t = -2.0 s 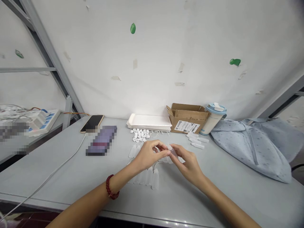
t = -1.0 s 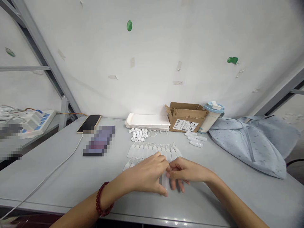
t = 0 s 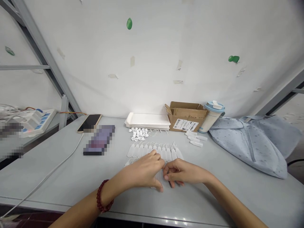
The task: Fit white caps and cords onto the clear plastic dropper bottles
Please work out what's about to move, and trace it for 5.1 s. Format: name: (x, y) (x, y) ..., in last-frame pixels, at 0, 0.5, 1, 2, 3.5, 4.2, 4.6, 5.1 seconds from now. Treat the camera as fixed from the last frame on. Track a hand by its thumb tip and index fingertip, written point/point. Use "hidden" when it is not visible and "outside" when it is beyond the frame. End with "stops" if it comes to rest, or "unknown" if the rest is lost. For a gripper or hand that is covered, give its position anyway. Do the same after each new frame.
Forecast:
clear plastic dropper bottle: (193, 139) (194, 139) (194, 140) (181, 143) (172, 149) (169, 148) (172, 152) (177, 180)
thin white cord: hidden hidden (149, 132) (160, 134) (165, 137) hidden hidden hidden
left hand: (166, 192)/(161, 176) (148, 136)/(149, 138) (150, 137)/(152, 136) (160, 140)/(160, 138) (168, 147)/(169, 147) (169, 154)/(172, 143) (173, 161)/(175, 149) (179, 191)/(176, 177)
right hand: (166, 179)/(167, 184) (180, 145)/(181, 150) (197, 143)/(194, 140) (179, 144)/(177, 140) (171, 153)/(169, 148) (171, 150)/(171, 145) (169, 152)/(172, 149) (178, 177)/(178, 175)

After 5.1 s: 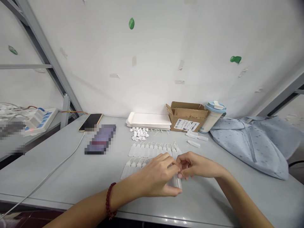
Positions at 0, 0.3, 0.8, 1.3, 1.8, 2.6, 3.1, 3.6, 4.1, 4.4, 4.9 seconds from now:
clear plastic dropper bottle: (178, 180) (174, 180) (169, 177) (168, 175) (167, 178) stops
clear plastic dropper bottle: (194, 144) (194, 144) (194, 144) (194, 144) (194, 141) (191, 141) (189, 141) (178, 143) (172, 146) (172, 147) (172, 148)
thin white cord: hidden hidden hidden hidden hidden hidden (153, 133) (163, 134) (165, 141) (166, 145) (165, 147)
left hand: (180, 191)/(177, 177) (175, 195)/(172, 180) (172, 190)/(166, 177) (178, 185)/(168, 175) (147, 134)/(150, 132) (152, 136)/(152, 136) (153, 135)/(153, 132) (165, 150)/(167, 139) (170, 157)/(171, 144) (169, 153)/(171, 144) (168, 149)/(167, 145)
right hand: (179, 176)/(179, 174) (180, 182)/(180, 183) (177, 184)/(175, 182) (176, 184)/(175, 184) (195, 139)/(192, 140) (194, 144)/(191, 142) (190, 143)/(188, 140) (176, 145)/(173, 139) (173, 149)/(169, 141) (173, 149)/(168, 143) (173, 151)/(169, 146)

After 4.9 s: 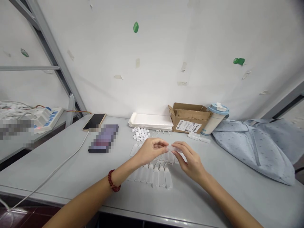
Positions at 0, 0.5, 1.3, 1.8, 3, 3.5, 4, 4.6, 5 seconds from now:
clear plastic dropper bottle: (174, 149) (175, 152) (174, 150) (176, 155) (177, 180) stops
thin white cord: (167, 148) (167, 150) hidden hidden hidden hidden hidden hidden (171, 165)
left hand: (170, 150)/(169, 146) (171, 148)/(170, 151) (176, 156)/(175, 145) (175, 161)/(180, 147) (178, 192)/(174, 177) (176, 192)/(172, 179) (176, 191)/(173, 177) (181, 191)/(176, 175) (157, 136)/(160, 138)
right hand: (175, 152)/(171, 146) (173, 155)/(170, 147) (176, 146)/(170, 145) (179, 143)/(172, 149) (180, 174)/(183, 179) (180, 176)/(184, 181) (180, 176)/(181, 180) (178, 175)/(181, 179) (188, 140)/(186, 142)

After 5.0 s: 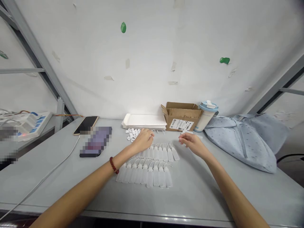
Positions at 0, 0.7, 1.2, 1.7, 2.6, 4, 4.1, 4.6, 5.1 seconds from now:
clear plastic dropper bottle: (186, 135) (186, 135) (183, 136) (173, 142) (166, 146) (166, 145) (167, 146) (168, 151) (170, 157)
thin white cord: hidden (154, 130) (154, 134) (157, 141) (157, 144) hidden hidden hidden hidden
left hand: (151, 136)/(155, 137) (149, 134)/(155, 135) (151, 137)/(155, 137) (156, 142)/(157, 143) (160, 145)/(161, 143) (164, 150)/(168, 140) (167, 156)/(172, 143) (171, 160)/(172, 147) (173, 164)/(174, 152)
right hand: (182, 138)/(180, 140) (190, 138)/(185, 134) (187, 137)/(183, 133) (172, 144)/(168, 139) (169, 149)/(164, 144) (167, 147)/(169, 144) (166, 147)/(168, 145) (167, 148)/(170, 147) (169, 150)/(172, 151)

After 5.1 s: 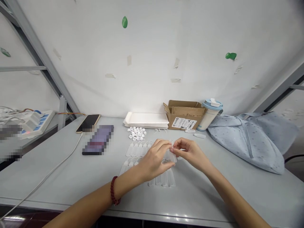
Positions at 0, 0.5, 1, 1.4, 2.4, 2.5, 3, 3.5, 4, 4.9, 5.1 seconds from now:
clear plastic dropper bottle: (172, 156) (180, 178) (179, 180) stops
clear plastic dropper bottle: (200, 136) (200, 136) (200, 136) (200, 136) (200, 136) (200, 136) (198, 135) (197, 137) (178, 142) (168, 148) (168, 148)
thin white cord: hidden hidden hidden hidden hidden hidden hidden (160, 129) (158, 138) (157, 149) (158, 147)
left hand: (175, 163)/(176, 151) (185, 193)/(181, 174) (183, 194)/(182, 177) (180, 189)/(178, 177) (188, 193)/(179, 174) (184, 177)/(177, 168) (153, 136)/(158, 135) (152, 132)/(157, 132) (154, 136)/(155, 136) (164, 147)/(164, 145) (164, 145)/(164, 146)
right hand: (171, 149)/(174, 150) (183, 167)/(180, 172) (184, 169)/(180, 175) (183, 170)/(180, 174) (181, 170)/(182, 174) (180, 164)/(183, 170) (199, 137)/(195, 130) (199, 140)/(194, 138) (176, 143)/(171, 138) (168, 151)/(163, 146) (168, 152)/(163, 146)

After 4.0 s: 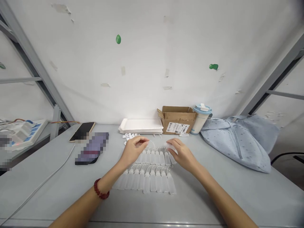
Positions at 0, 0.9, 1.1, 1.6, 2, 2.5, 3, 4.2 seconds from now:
clear plastic dropper bottle: (171, 146) (162, 152) (161, 152) (161, 153) (161, 153) (161, 153) (160, 150) (169, 165)
thin white cord: (152, 142) (151, 154) (152, 152) (151, 153) (151, 154) (154, 152) hidden hidden
left hand: (148, 141)/(150, 141) (157, 151)/(158, 150) (157, 150)/(158, 151) (157, 150)/(159, 150) (158, 152)/(161, 151) (158, 153)/(160, 154) (156, 150)/(159, 154) (174, 176)/(172, 159)
right hand: (170, 147)/(165, 143) (162, 155)/(157, 151) (162, 157)/(157, 151) (162, 157)/(157, 151) (162, 157)/(157, 150) (162, 157)/(157, 150) (161, 154)/(158, 147) (170, 160)/(168, 165)

